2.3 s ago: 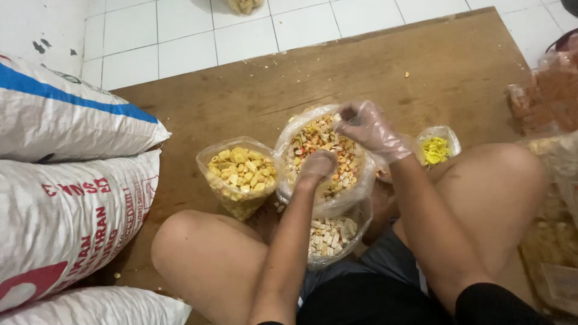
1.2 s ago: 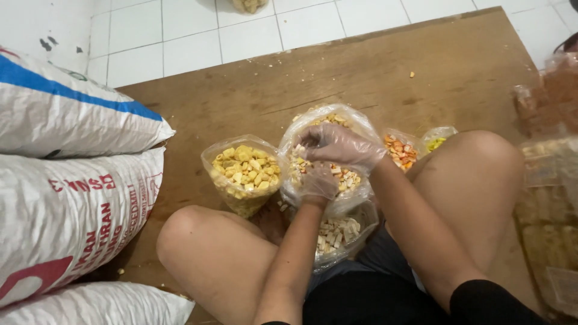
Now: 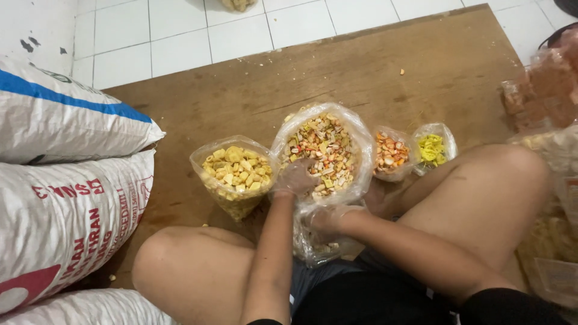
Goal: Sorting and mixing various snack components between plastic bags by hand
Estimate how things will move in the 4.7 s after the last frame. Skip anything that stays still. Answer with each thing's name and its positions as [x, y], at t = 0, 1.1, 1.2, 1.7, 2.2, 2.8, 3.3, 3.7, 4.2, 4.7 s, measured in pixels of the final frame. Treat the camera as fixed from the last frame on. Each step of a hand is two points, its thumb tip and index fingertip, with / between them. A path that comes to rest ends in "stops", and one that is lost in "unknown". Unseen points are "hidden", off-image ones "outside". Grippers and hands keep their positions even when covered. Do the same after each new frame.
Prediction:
white snack piece: hidden hidden hidden hidden hidden hidden hidden hidden [331, 113] [355, 117]
left hand: [321, 183]/[317, 164] [329, 163]/[315, 164] [328, 163]/[316, 167] [318, 173]/[314, 168] [318, 179]/[316, 177] [314, 183]/[311, 183] [310, 179]/[306, 182] [317, 176]/[316, 180] [328, 131]/[324, 123] [354, 202]/[355, 195]
right hand: [317, 238]/[321, 230] [351, 205]/[354, 203] [353, 203]/[354, 198] [342, 167]/[339, 158] [322, 182]/[331, 173] [331, 169]/[327, 166] [324, 149]/[314, 139] [320, 149]/[310, 137] [329, 120]/[331, 105] [348, 121]/[347, 108]

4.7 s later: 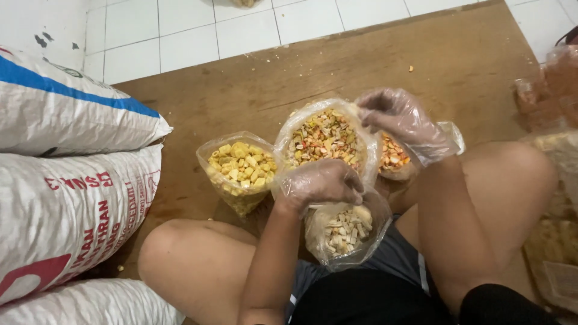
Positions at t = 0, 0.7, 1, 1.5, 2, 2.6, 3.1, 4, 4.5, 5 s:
left hand: [361, 201]/[362, 194] [325, 178]/[323, 183] [325, 177]/[326, 176] [327, 178]/[329, 177] [330, 148]/[332, 146] [345, 180]/[355, 180] [325, 169]/[326, 173] [327, 173]/[326, 179] [324, 170]/[324, 173] [323, 175]/[322, 181]
right hand: [357, 119]/[356, 105] [350, 139]/[348, 135] [332, 151]/[329, 137] [327, 149]/[327, 147] [335, 119]/[335, 112] [362, 117]/[358, 115] [358, 195]/[350, 195] [328, 153]/[334, 142] [327, 155]/[336, 149] [328, 140]/[334, 149]

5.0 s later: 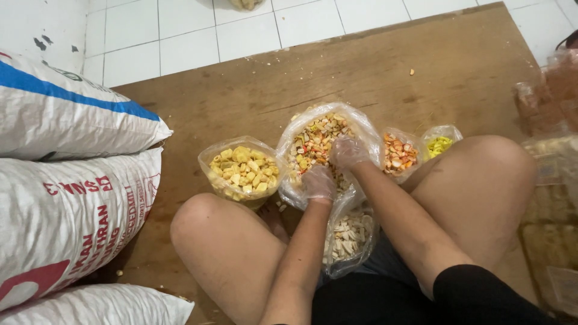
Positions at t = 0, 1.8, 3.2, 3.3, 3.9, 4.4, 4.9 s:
left hand: [324, 179]/[323, 184] [373, 201]/[365, 196] [332, 176]/[321, 174] [329, 179]/[321, 175] [328, 178]/[324, 174] [325, 178]/[322, 172] [319, 180]/[318, 181]
right hand: [330, 143]/[336, 152] [360, 97]/[366, 115] [347, 136]/[330, 124] [349, 138]/[335, 135] [398, 124]/[423, 132] [335, 156]/[334, 147] [336, 175]/[336, 174]

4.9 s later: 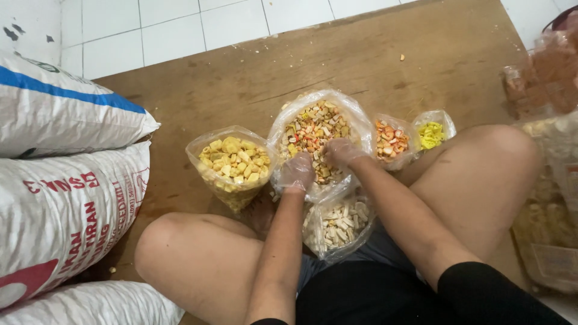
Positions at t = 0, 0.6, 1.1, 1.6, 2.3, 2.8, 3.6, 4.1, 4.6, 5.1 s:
left hand: [310, 169]/[309, 169] [306, 156]/[306, 155] [323, 145]/[315, 134] [313, 148]/[312, 145] [297, 115]/[305, 109] [300, 116]/[306, 111] [305, 115]/[310, 114] [298, 113]/[306, 114] [292, 116]/[301, 116] [289, 121]/[300, 119]
right hand: [327, 162]/[326, 162] [326, 142]/[326, 144] [320, 153]/[321, 151] [324, 158]/[325, 160] [320, 112]/[321, 107] [314, 119]/[314, 111] [313, 123]/[313, 120] [325, 103]/[323, 97] [268, 151]/[264, 143] [284, 123]/[269, 115]

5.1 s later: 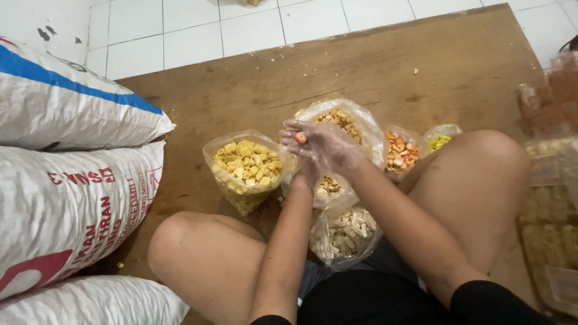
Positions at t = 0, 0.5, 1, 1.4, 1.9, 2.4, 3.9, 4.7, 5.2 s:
handful of mixed snack pieces: [325, 129] [325, 129] [331, 130] [331, 127] [334, 127] [336, 130] [338, 133] [331, 129] [326, 127]
small orange snack piece: [301, 137] [357, 118] hidden hidden hidden hidden hidden hidden hidden
left hand: [304, 132]/[315, 130] [313, 127]/[325, 124] [321, 121]/[336, 118] [317, 119]/[329, 114] [320, 119]/[335, 112] [322, 120]/[337, 118] [324, 121]/[343, 117] [323, 120]/[338, 116] [305, 120]/[323, 113]
right hand: [301, 134]/[287, 125] [360, 120]/[357, 115] [389, 115]/[394, 111] [342, 130]/[341, 126] [342, 129]/[344, 125] [344, 130]/[343, 127] [343, 143]/[337, 135] [325, 139]/[320, 133] [291, 131]/[284, 121]

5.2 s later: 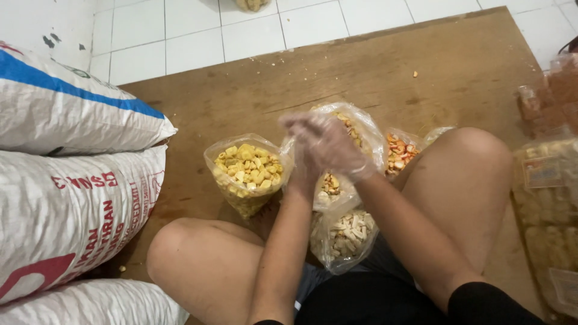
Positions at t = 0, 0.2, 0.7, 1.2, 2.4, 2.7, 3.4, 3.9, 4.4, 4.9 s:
handful of mixed snack pieces: [324, 127] [322, 126] [331, 128] [346, 130] hidden hidden hidden hidden hidden hidden
left hand: [303, 121]/[321, 114] [298, 118]/[324, 113] [314, 110]/[328, 111] [321, 107]/[350, 104] [336, 174]/[330, 174] [327, 155]/[328, 156] [318, 138]/[310, 148] [309, 145]/[311, 137] [324, 159]/[321, 155] [309, 134]/[321, 131]
right hand: [288, 131]/[282, 120] [342, 94]/[336, 86] [351, 106]/[337, 112] [355, 109]/[342, 111] [331, 142]/[333, 137] [321, 145]/[325, 145] [331, 131]/[332, 129] [333, 142]/[336, 140] [325, 151]/[327, 151] [339, 134]/[340, 134]

